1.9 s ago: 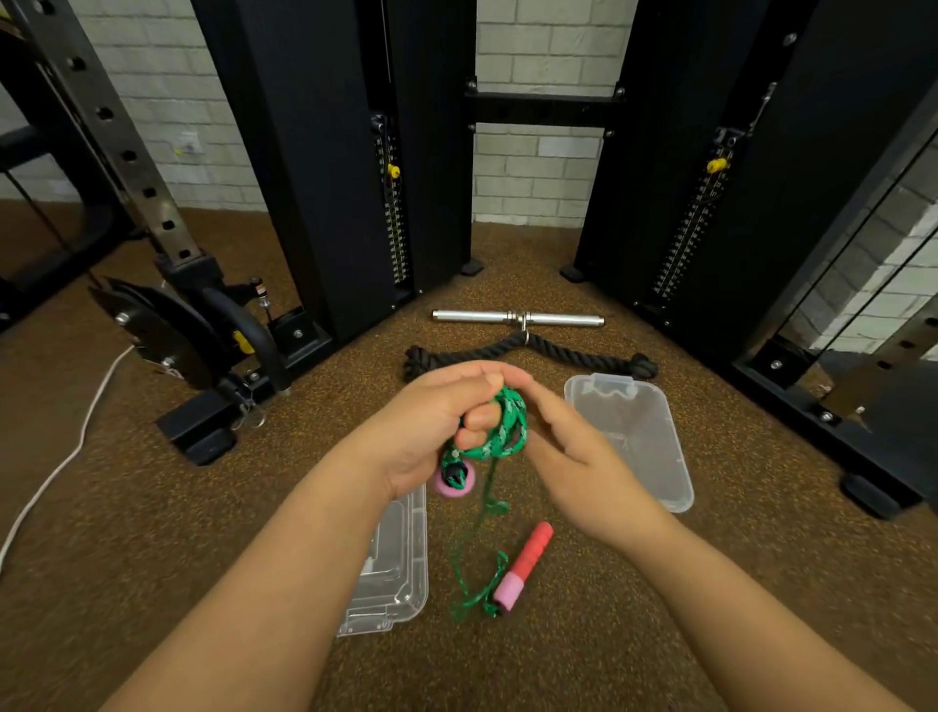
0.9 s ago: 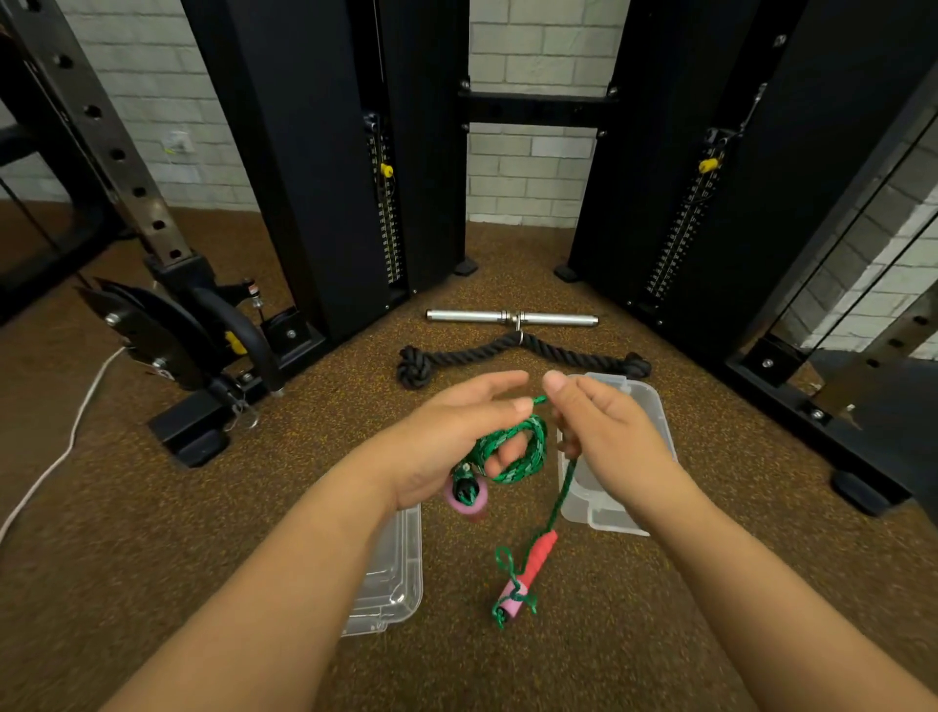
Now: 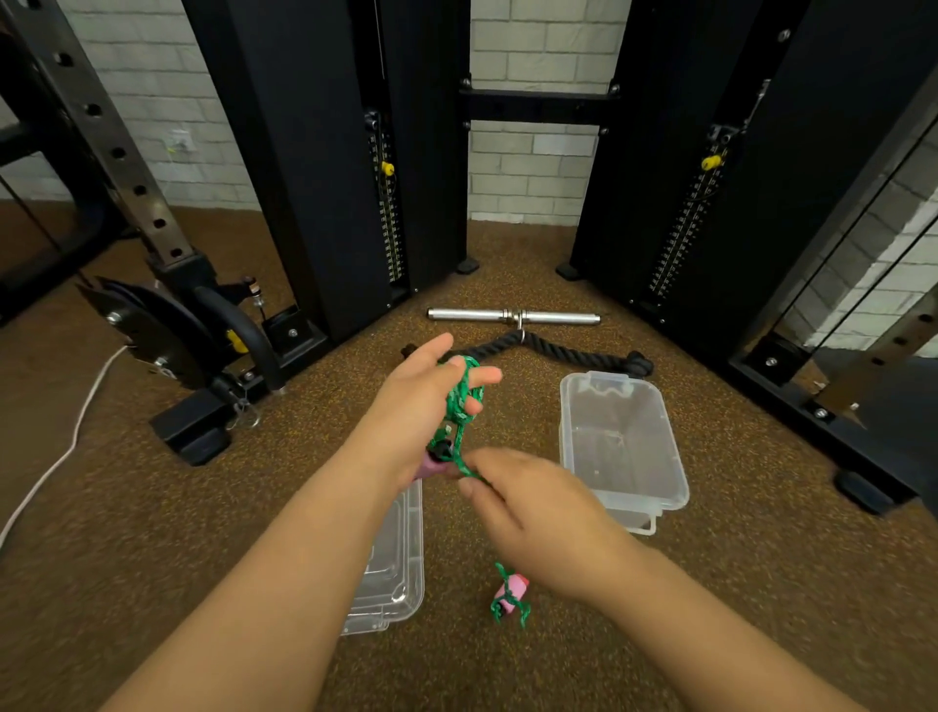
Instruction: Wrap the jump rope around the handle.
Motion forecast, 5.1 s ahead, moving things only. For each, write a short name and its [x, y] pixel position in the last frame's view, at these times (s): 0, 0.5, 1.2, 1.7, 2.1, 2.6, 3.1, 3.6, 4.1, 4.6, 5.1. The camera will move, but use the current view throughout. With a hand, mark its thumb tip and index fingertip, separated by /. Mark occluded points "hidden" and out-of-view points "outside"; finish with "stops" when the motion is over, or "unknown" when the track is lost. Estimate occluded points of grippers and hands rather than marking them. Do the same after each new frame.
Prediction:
green jump rope with pink and red handles: [459, 411] [517, 470] [502, 473] [508, 446] [515, 438] [513, 424] [509, 423] [468, 406] [505, 451] [516, 454] [519, 440]
left hand: [461, 357]/[460, 335] [546, 415]/[557, 386] [502, 463]/[556, 424] [516, 433]/[533, 386] [527, 406]/[554, 382] [509, 367]/[522, 348] [516, 385]/[544, 339] [471, 359]/[467, 334] [523, 413]/[540, 344] [533, 439]/[543, 376] [528, 429]/[520, 361]
right hand: [458, 478]/[455, 480] [538, 385]/[542, 400] [494, 483]/[470, 450] [512, 437]/[503, 445] [536, 415]/[515, 421] [556, 426]/[521, 421] [530, 399]/[503, 414] [469, 487]/[471, 484] [507, 445]/[520, 424] [524, 411]/[496, 431] [528, 420]/[518, 424]

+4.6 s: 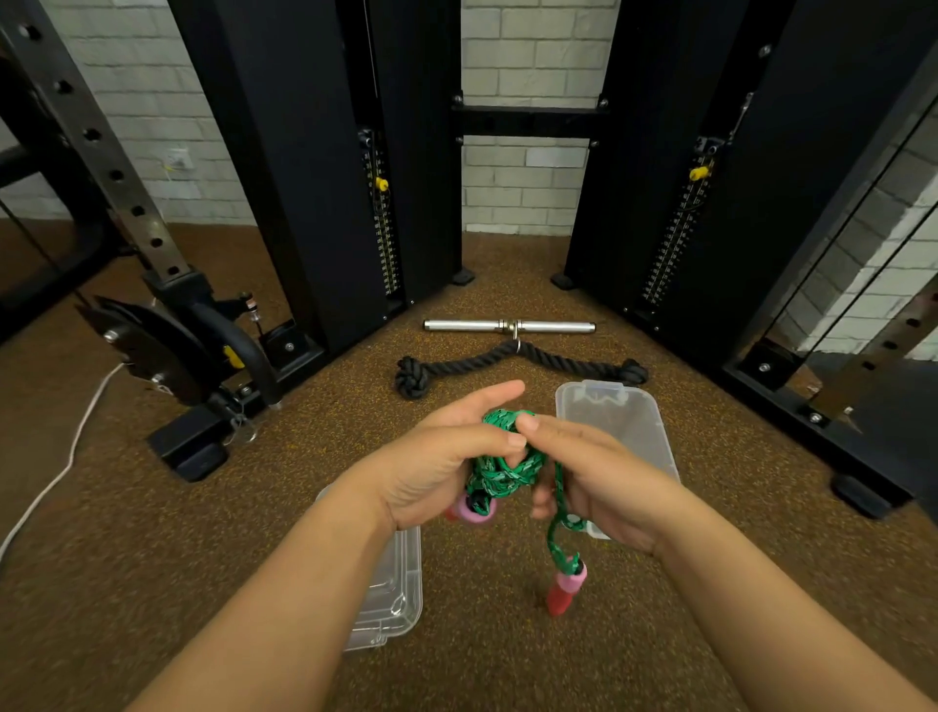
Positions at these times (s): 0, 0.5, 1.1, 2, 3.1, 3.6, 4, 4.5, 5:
green jump rope with pink and red handles: [506, 467] [510, 452] [510, 429] [424, 399] [512, 486] [463, 405] [442, 401] [506, 506] [470, 419]
left hand: [522, 452]/[533, 388] [518, 441]/[510, 374] [488, 439]/[507, 366] [438, 352]/[453, 347] [473, 458]/[514, 438] [460, 408]/[485, 394] [496, 357]/[476, 387] [466, 476]/[521, 449] [471, 421]/[490, 400]
right hand: [513, 424]/[486, 444] [518, 433]/[508, 437] [507, 447]/[512, 457] [508, 449]/[507, 493] [506, 423]/[521, 429] [481, 446]/[485, 484] [502, 446]/[531, 494] [528, 404]/[537, 455] [482, 437]/[472, 474]

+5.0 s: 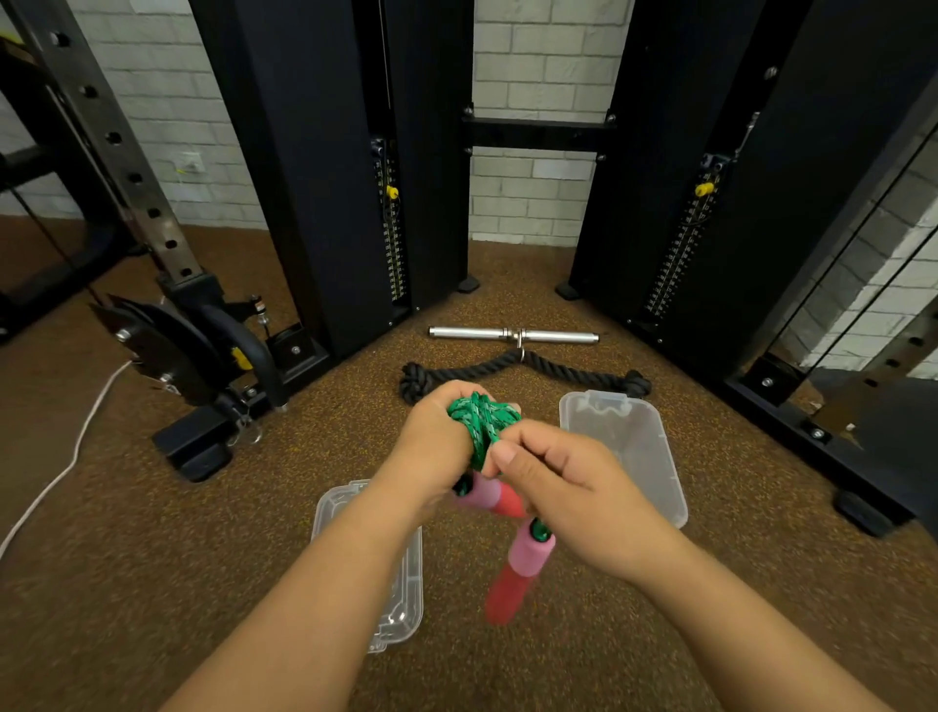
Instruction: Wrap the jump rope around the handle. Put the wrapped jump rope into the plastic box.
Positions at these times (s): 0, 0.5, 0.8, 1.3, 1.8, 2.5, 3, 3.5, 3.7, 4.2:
green jump rope with pink and red handles: [482, 426] [454, 409] [463, 456] [504, 498] [491, 424] [516, 444] [502, 459] [527, 462] [531, 474] [571, 486]
left hand: [481, 427]/[501, 408] [492, 360]/[489, 386] [526, 450]/[508, 450] [467, 476]/[513, 454] [462, 428]/[487, 413] [504, 443]/[520, 418] [491, 462]/[507, 414] [503, 463]/[521, 387] [513, 489]/[542, 431] [553, 501]/[569, 428]
right hand: [495, 444]/[485, 480] [497, 462]/[474, 496] [522, 460]/[539, 495] [527, 432]/[528, 467] [474, 455]/[514, 377] [515, 458]/[512, 454] [492, 475]/[497, 407] [486, 498]/[482, 424] [498, 510]/[485, 449] [545, 513]/[529, 462]

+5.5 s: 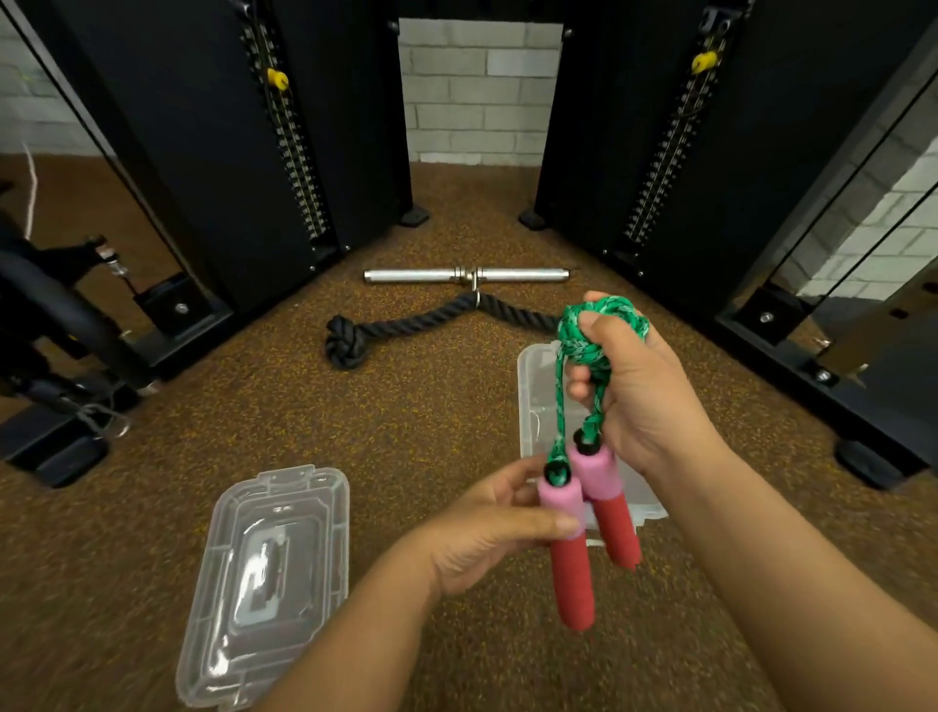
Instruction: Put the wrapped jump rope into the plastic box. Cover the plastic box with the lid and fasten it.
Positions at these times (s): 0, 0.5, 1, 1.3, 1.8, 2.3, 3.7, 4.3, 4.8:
green jump rope with pink and red handles: [583, 418] [593, 375] [592, 391] [591, 393] [580, 425] [563, 450] [459, 517] stops
clear plastic box: [583, 440] [583, 440] [583, 440] [583, 440] [583, 440] [583, 440] [606, 468] [567, 475] [475, 522]
left hand: [576, 531]/[573, 468] [585, 385]/[602, 387] [612, 419]/[601, 410] [610, 412]/[601, 403] [605, 447]/[587, 444] [578, 461]/[566, 463] [534, 463]/[515, 416] [508, 480]/[507, 474] [398, 563]/[412, 524]
right hand: [573, 318]/[579, 300] [616, 275]/[622, 270] [603, 327]/[610, 314] [586, 343]/[593, 326] [570, 386]/[579, 374] [548, 408]/[551, 393] [670, 484]/[700, 457] [630, 496]/[618, 475] [544, 525]/[532, 502]

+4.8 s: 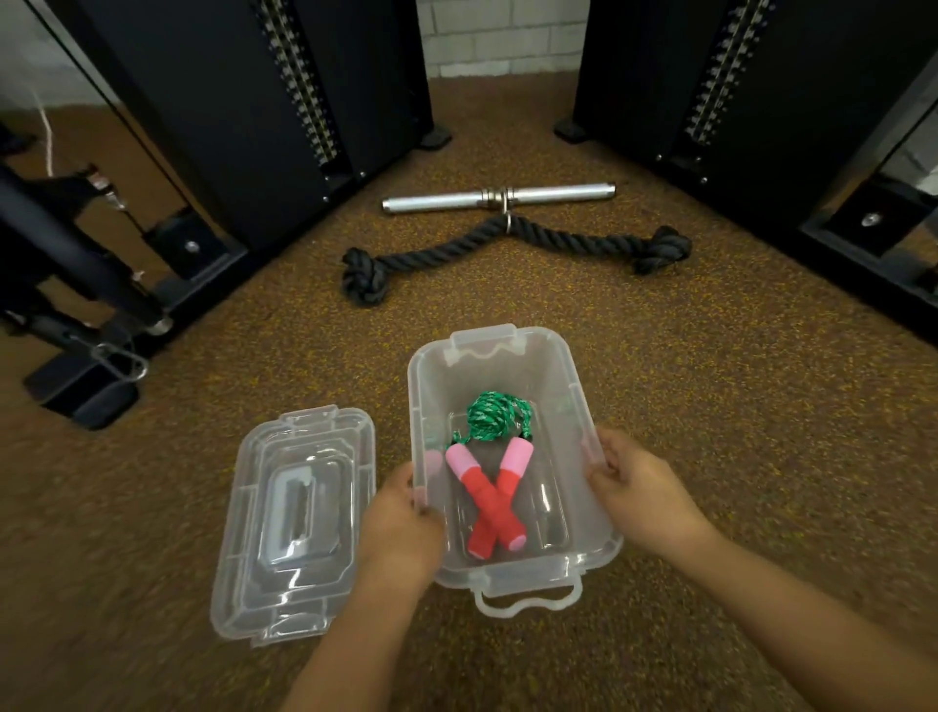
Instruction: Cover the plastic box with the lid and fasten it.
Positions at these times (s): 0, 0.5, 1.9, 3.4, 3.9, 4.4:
clear plastic lid with handle: [298, 520] [298, 520] [256, 486] [502, 446] stops
left hand: [422, 504]/[437, 463] [353, 484]/[356, 471] [298, 497]/[282, 506] [430, 477]/[439, 447] [436, 484]/[420, 449] [482, 514]/[495, 447]
right hand: [589, 465]/[574, 439] [538, 423]/[541, 370] [280, 532]/[258, 547] [592, 471]/[602, 443] [595, 482]/[599, 452] [589, 491]/[588, 500]

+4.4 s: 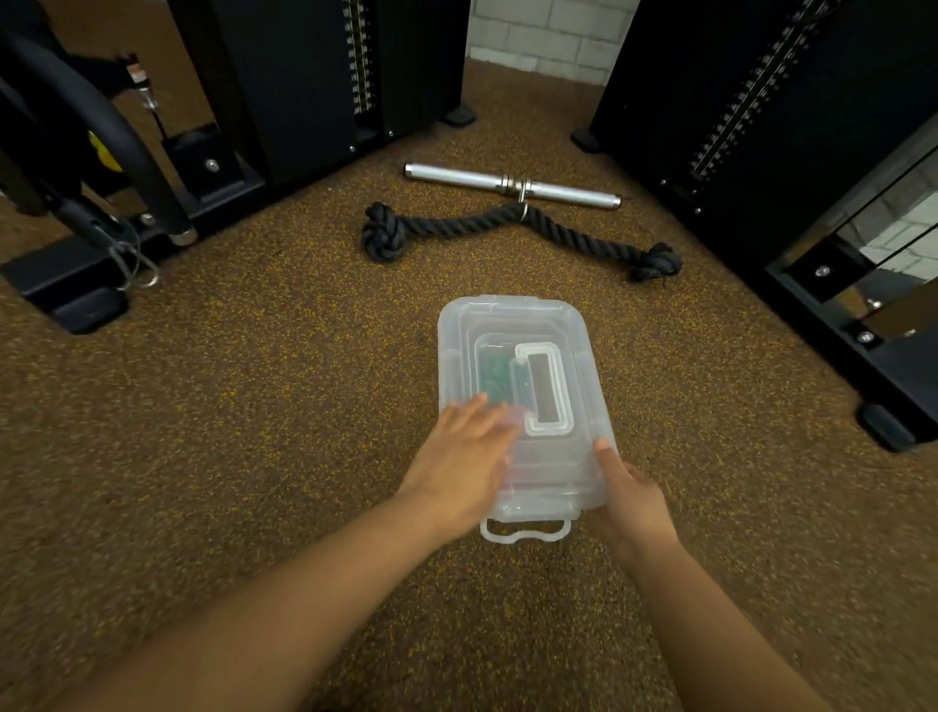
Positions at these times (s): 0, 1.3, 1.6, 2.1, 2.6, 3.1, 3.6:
left hand: [509, 449]/[527, 395] [505, 526]/[530, 421] [515, 452]/[501, 378] [497, 284]/[470, 293] [536, 305]/[509, 290] [530, 305]/[516, 279] [529, 308]/[519, 289]
right hand: [596, 444]/[587, 456] [570, 466]/[568, 482] [591, 409]/[615, 398] [586, 363]/[575, 350] [587, 360]/[584, 344] [540, 306]/[545, 279] [538, 309]/[540, 296]

